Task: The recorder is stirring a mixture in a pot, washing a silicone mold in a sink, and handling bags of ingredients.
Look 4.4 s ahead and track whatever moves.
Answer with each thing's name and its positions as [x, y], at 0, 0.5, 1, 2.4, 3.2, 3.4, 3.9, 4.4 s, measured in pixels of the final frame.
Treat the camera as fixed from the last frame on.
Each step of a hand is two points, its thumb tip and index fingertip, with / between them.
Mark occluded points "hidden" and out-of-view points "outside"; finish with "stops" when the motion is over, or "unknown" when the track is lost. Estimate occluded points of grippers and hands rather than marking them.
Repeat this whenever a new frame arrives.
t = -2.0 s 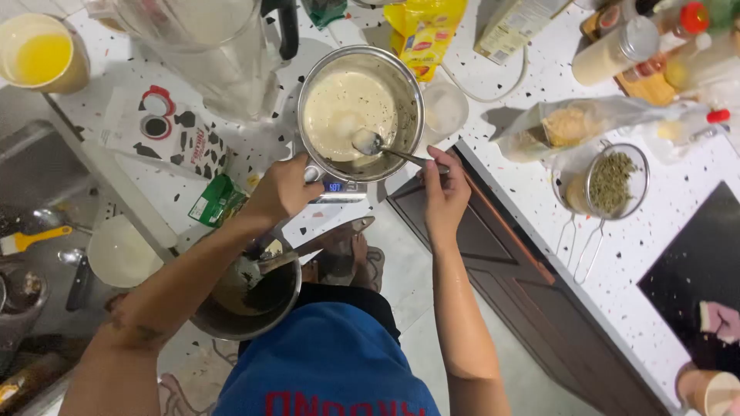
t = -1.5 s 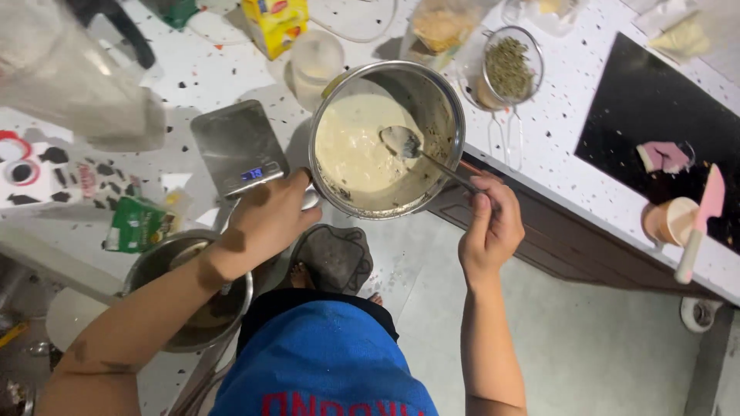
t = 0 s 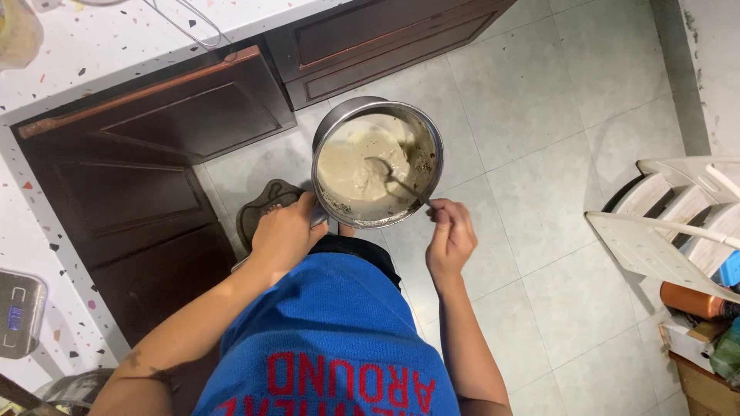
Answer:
steel saucepan with cream mixture: [377, 163] [379, 167] [380, 169] [383, 180] [387, 185] [389, 188] [389, 185] [414, 195]
metal spoon: [404, 187] [416, 176] [409, 196] [376, 190] [423, 206] [431, 201] [428, 217] [453, 241]
left hand: [324, 223]/[314, 198] [332, 228]/[318, 208] [334, 228]/[317, 213] [334, 241]/[322, 221] [337, 244]/[323, 219] [339, 242]/[325, 216] [338, 235]/[329, 211] [358, 233]/[354, 208]
right hand: [442, 208]/[436, 204] [450, 199]/[444, 195] [439, 213]/[435, 210] [407, 208]/[402, 199] [457, 209]/[452, 207] [460, 212]/[458, 209] [448, 217]/[447, 212] [474, 246]/[466, 240]

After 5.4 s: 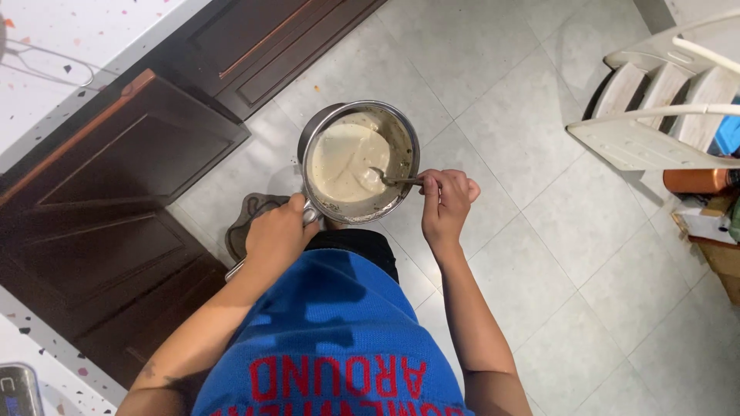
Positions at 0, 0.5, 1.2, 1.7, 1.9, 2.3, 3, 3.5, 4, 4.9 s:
steel saucepan with cream mixture: [360, 162] [346, 158] [342, 159] [340, 162] [339, 162] [336, 163] [332, 163] [327, 146] [236, 31] outside
metal spoon: [400, 180] [372, 174] [377, 163] [351, 163] [344, 175] [351, 146] [341, 159] [362, 162] outside outside
left hand: [316, 225]/[297, 211] [308, 226]/[291, 210] [307, 231]/[288, 216] [309, 232]/[293, 220] [308, 234]/[294, 221] [307, 236]/[293, 223] [305, 235]/[291, 224] [304, 220]/[291, 208] [234, 123]/[224, 122] outside
right hand: [425, 177]/[419, 176] [421, 173]/[411, 172] [418, 164]/[407, 164] [382, 162]/[376, 159] [376, 162]/[370, 161] [382, 146]/[377, 144] [382, 145]/[375, 145] [392, 145]/[387, 141] [377, 104]/[382, 77] unknown

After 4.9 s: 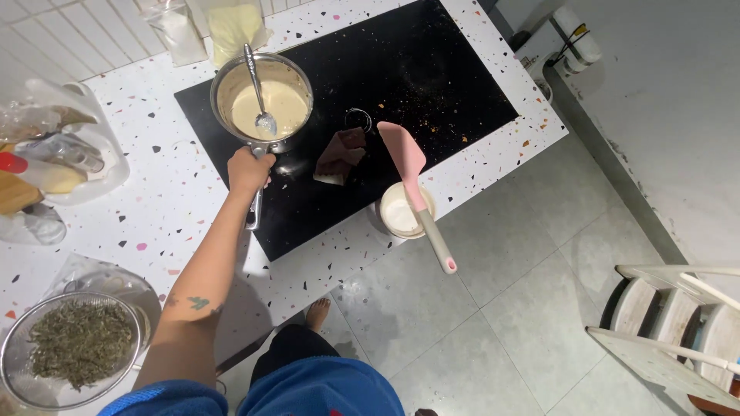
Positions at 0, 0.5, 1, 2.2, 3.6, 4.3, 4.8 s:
left hand: [271, 156]/[265, 162] [261, 150]/[241, 166] [473, 258]/[437, 265] outside outside outside outside

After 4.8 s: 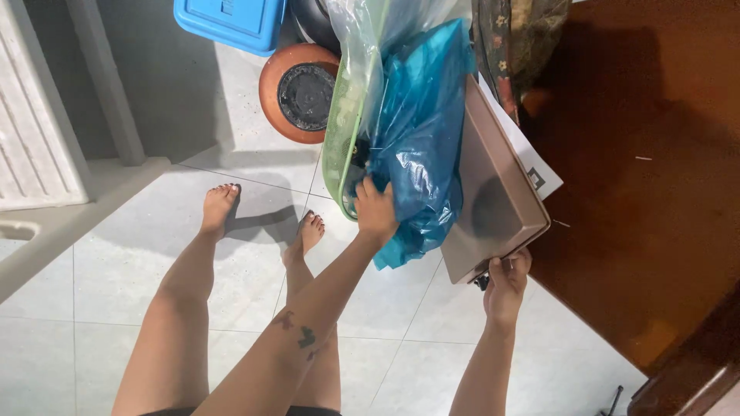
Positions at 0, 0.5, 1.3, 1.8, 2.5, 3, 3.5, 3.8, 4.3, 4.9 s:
red silicone mold: hidden hidden [393, 129] [396, 137] [401, 148] outside hidden hidden outside outside
blue plastic bag: [419, 144] [507, 203] [492, 247] [509, 239] [518, 208] [363, 185] [363, 185] hidden hidden hidden
rose-gold baking pan: [495, 191] [491, 162] [485, 126] [485, 126] [485, 126] [485, 126] hidden hidden hidden hidden
left hand: [390, 211]/[390, 186] [318, 192]/[318, 188] [227, 182]/[229, 188] [291, 215]/[294, 213] [549, 349]/[578, 336] outside unknown
right hand: [492, 260]/[502, 254] [458, 268]/[468, 251] [361, 205]/[360, 197] [385, 149]/[380, 147] [399, 152]/[401, 151] outside unknown

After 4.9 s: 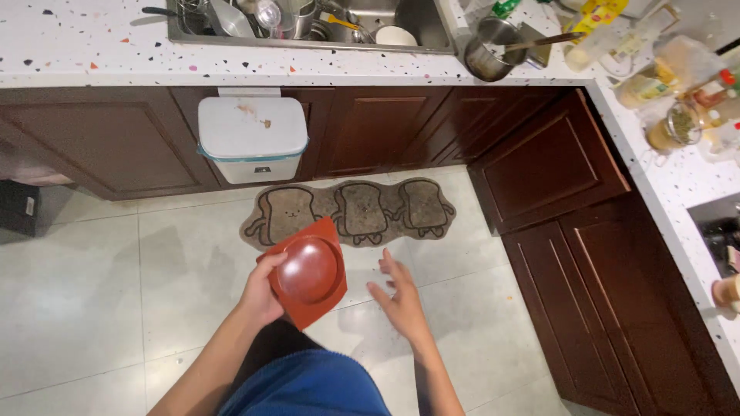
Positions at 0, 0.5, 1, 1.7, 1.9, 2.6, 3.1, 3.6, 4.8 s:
red silicone mold: [305, 272] [329, 56] outside outside outside outside outside outside outside
left hand: [283, 253]/[303, 247] [306, 45]/[321, 50] outside outside outside outside outside outside outside
right hand: [371, 283]/[385, 250] [423, 93]/[423, 89] outside outside outside outside outside outside outside

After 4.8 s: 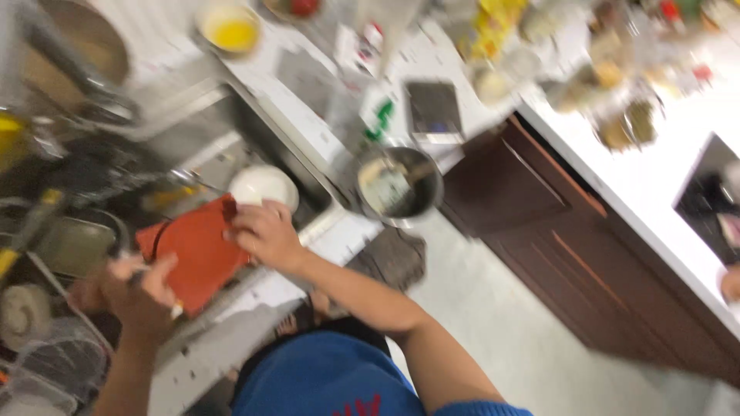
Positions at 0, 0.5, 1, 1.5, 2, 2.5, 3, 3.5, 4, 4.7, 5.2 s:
steel saucepan with cream mixture: [728, 185] [728, 185] [728, 185] [728, 185] [728, 185] [728, 185] [728, 185] [719, 192] [723, 198] [719, 207] [717, 206]
red silicone mold: [197, 250] [497, 404] outside [593, 394] [620, 255] [640, 190] stops
left hand: [178, 275]/[172, 262] [346, 357]/[350, 327] [529, 347]/[544, 333] [579, 299]/[585, 290] [656, 230]/[666, 222] [707, 214]/[710, 202] [728, 197]/[723, 190] [736, 207]/[720, 210] [738, 217]/[724, 218] [726, 225]/[714, 221] [723, 227]/[711, 223]
right hand: [239, 240]/[231, 232] [524, 401]/[526, 382] outside outside [657, 259]/[656, 254] [666, 193]/[672, 181] outside outside outside outside outside

